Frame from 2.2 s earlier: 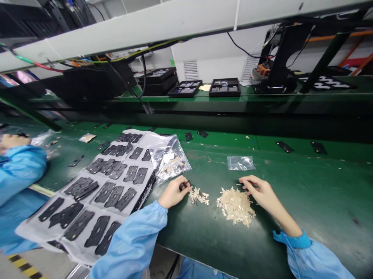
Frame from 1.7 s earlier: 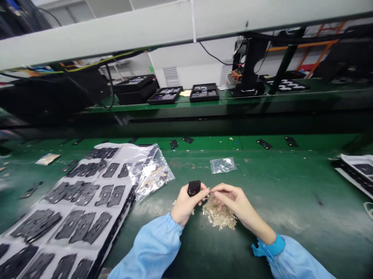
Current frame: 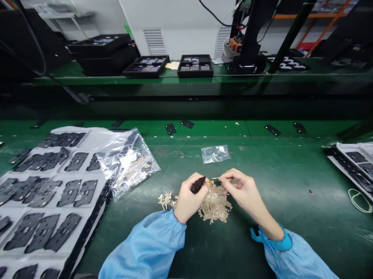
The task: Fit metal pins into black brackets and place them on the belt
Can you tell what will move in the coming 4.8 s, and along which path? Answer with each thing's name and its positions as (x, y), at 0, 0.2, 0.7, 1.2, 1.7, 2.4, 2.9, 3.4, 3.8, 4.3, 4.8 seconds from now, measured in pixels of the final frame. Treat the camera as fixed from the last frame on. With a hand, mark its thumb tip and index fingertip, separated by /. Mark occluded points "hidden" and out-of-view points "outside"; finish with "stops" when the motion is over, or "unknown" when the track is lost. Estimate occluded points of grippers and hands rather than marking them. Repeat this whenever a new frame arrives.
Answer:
black bracket: (198, 184) (195, 181) (200, 185) (199, 186) (206, 191) (204, 195) (197, 183) (194, 180) (198, 173) stops
small metal pin strip: (210, 182) (207, 178) (214, 181) (212, 186) (224, 173) (213, 182) (214, 182) (210, 184) (207, 179) stops
left hand: (210, 183)/(209, 187) (207, 180)/(207, 181) (213, 184)/(214, 186) (209, 186)/(210, 192) (210, 190)/(211, 193) (210, 190)/(216, 182) (212, 182)/(214, 182) (196, 175)/(197, 176) (199, 173)/(197, 169) stops
right hand: (219, 182)/(218, 185) (225, 191)/(213, 194) (216, 184)/(216, 186) (214, 189)/(213, 191) (227, 174)/(227, 176) (216, 184)/(214, 184) (218, 182)/(216, 182) (217, 184)/(213, 188) (217, 182)/(213, 199) (217, 181)/(211, 193) (220, 179)/(210, 182)

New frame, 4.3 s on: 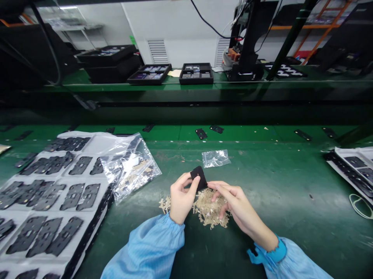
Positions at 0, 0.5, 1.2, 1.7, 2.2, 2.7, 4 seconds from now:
black bracket: (199, 178) (199, 179) (203, 184) (203, 185) (205, 188) (202, 182) (207, 191)
small metal pin strip: (207, 184) (207, 186) (212, 190) (211, 195) (213, 194) hidden hidden
left hand: (200, 178)/(199, 175) (201, 178)/(200, 175) (206, 182)/(205, 177) (205, 181)/(205, 178) (207, 183)/(207, 179) (201, 180)/(201, 178) (209, 191)/(211, 193)
right hand: (217, 185)/(211, 197) (219, 183)/(210, 186) (213, 189)/(214, 192) (212, 195)/(214, 192) (215, 194)/(215, 197) (216, 190)/(211, 186) (222, 195)/(212, 196)

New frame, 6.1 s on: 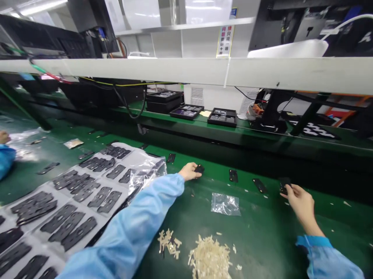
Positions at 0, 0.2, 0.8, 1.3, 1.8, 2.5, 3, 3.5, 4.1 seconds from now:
black bracket: (285, 185) (255, 198) outside (129, 267) (120, 268) outside (160, 276) (205, 245) (197, 239)
black bracket: (199, 169) (188, 189) (187, 192) stops
small metal pin strip: hidden hidden hidden hidden hidden (158, 246) (188, 248) (217, 238) (212, 239)
left hand: (200, 170)/(198, 169) (192, 196)/(190, 182) outside/(185, 274) (164, 246)/(160, 235) (156, 246)/(155, 242) (156, 255)/(153, 253) (192, 261)/(187, 252) (216, 240)/(214, 243) (209, 246)/(207, 252)
right hand: (285, 185)/(281, 184) (258, 201)/(253, 196) outside outside/(179, 275) (190, 274)/(187, 264) (161, 250)/(163, 243) (188, 254)/(189, 249) (217, 241)/(218, 240) (216, 249)/(211, 252)

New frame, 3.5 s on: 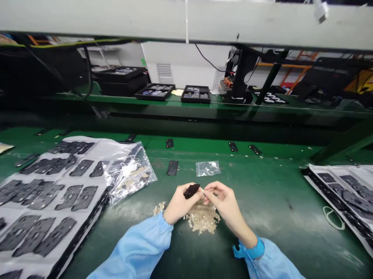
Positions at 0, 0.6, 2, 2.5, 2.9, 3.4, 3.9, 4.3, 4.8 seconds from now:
black bracket: (192, 191) (190, 198) (190, 195) (191, 199) (190, 200) (194, 202) (194, 206) (191, 199) (190, 194)
small metal pin strip: (203, 191) (200, 194) (202, 195) (202, 195) (201, 196) (212, 186) (203, 195) (202, 191) (203, 195)
left hand: (203, 192)/(202, 195) (199, 199)/(198, 204) (202, 197)/(201, 199) (200, 198)/(202, 199) (199, 199)/(201, 201) (196, 202)/(201, 204) (201, 203)/(205, 197) (198, 196)/(203, 191) (200, 193)/(203, 197)
right hand: (204, 192)/(205, 192) (204, 199)/(201, 202) (203, 197)/(204, 200) (204, 197)/(202, 200) (204, 201)/(200, 203) (215, 184)/(215, 187) (205, 197)/(204, 199) (205, 193)/(202, 193) (205, 193)/(205, 195)

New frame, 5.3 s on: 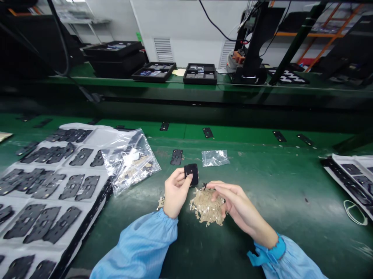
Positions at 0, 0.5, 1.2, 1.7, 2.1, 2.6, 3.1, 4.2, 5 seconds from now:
black bracket: (191, 174) (195, 176) (196, 177) (198, 179) (202, 182) (202, 185) (202, 185) (206, 184) (207, 191)
small metal pin strip: (205, 186) (203, 183) (204, 184) (205, 186) (209, 189) (209, 193) (208, 194) hidden hidden
left hand: (194, 175)/(192, 172) (198, 178)/(191, 181) (199, 179)/(191, 181) (200, 180)/(192, 182) (205, 183)/(195, 184) (205, 185)/(196, 185) (206, 185)/(196, 185) (206, 187)/(204, 186) (207, 189)/(209, 189)
right hand: (217, 186)/(208, 188) (215, 186)/(208, 201) (214, 185)/(204, 189) (216, 184)/(206, 185) (211, 191)/(210, 191) (209, 191)/(211, 194) (207, 194)/(211, 194) (215, 187)/(212, 185) (216, 192)/(209, 196)

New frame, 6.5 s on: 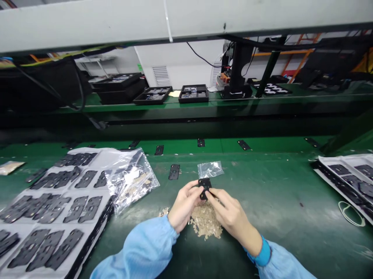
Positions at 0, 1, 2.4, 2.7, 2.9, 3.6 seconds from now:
black bracket: (205, 188) (200, 145) stops
black bracket: (174, 171) (174, 171) (95, 148) hidden hidden hidden
black bracket: (244, 145) (244, 145) (223, 175) (221, 178) (219, 181) (153, 198)
left hand: (202, 186)/(202, 179) (217, 136)/(214, 134) (108, 148)/(104, 146) unknown
right hand: (218, 201)/(206, 191) (227, 189)/(219, 180) (224, 182)/(226, 179) unknown

